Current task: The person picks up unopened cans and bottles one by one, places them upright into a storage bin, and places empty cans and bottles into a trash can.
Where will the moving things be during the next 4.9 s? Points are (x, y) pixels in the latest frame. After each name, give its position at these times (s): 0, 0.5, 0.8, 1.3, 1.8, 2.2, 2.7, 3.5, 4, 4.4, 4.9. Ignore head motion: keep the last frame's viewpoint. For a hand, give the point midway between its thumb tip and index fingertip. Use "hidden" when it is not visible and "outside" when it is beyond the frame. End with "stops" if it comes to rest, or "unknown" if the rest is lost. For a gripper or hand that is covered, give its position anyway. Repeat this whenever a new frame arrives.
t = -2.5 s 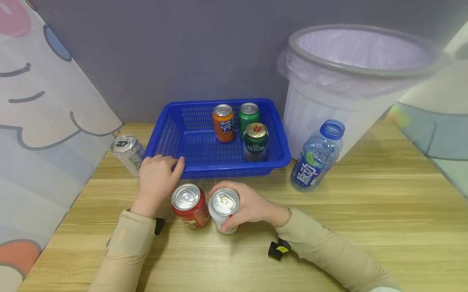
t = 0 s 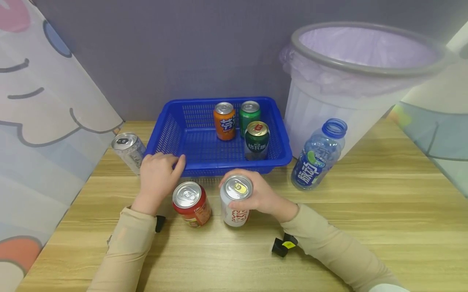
white Diet Coke can: (235, 201) (242, 194) (246, 189) (246, 183) (242, 180) (241, 174) (239, 170) (238, 160) (240, 151) (241, 144) (238, 140)
right hand: (222, 197) (229, 187) (233, 183) (233, 176) (231, 169) (231, 164) (230, 154) (231, 140) (240, 129) (244, 123) (242, 120)

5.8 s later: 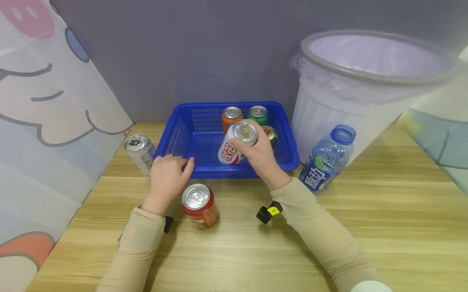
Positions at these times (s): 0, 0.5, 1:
right hand: (236, 129) (232, 130) (222, 134)

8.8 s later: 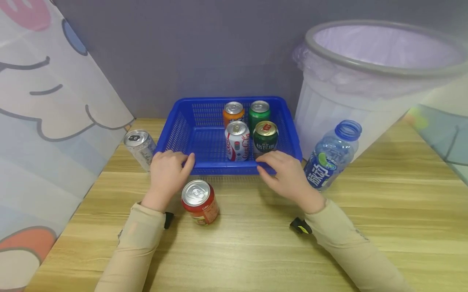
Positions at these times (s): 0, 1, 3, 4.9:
left hand: (186, 160) (186, 159) (203, 202) (204, 210)

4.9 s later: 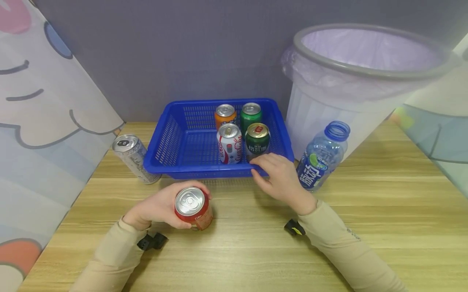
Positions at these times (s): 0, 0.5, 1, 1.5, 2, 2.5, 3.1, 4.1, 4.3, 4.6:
red drink can: (194, 208) (193, 205) (193, 205) (193, 200) (195, 193) (192, 178) (186, 157) (191, 116) (193, 111) (195, 105)
left hand: (197, 215) (196, 212) (196, 210) (196, 204) (200, 196) (197, 176) (190, 149) (192, 101) (195, 96) (197, 89)

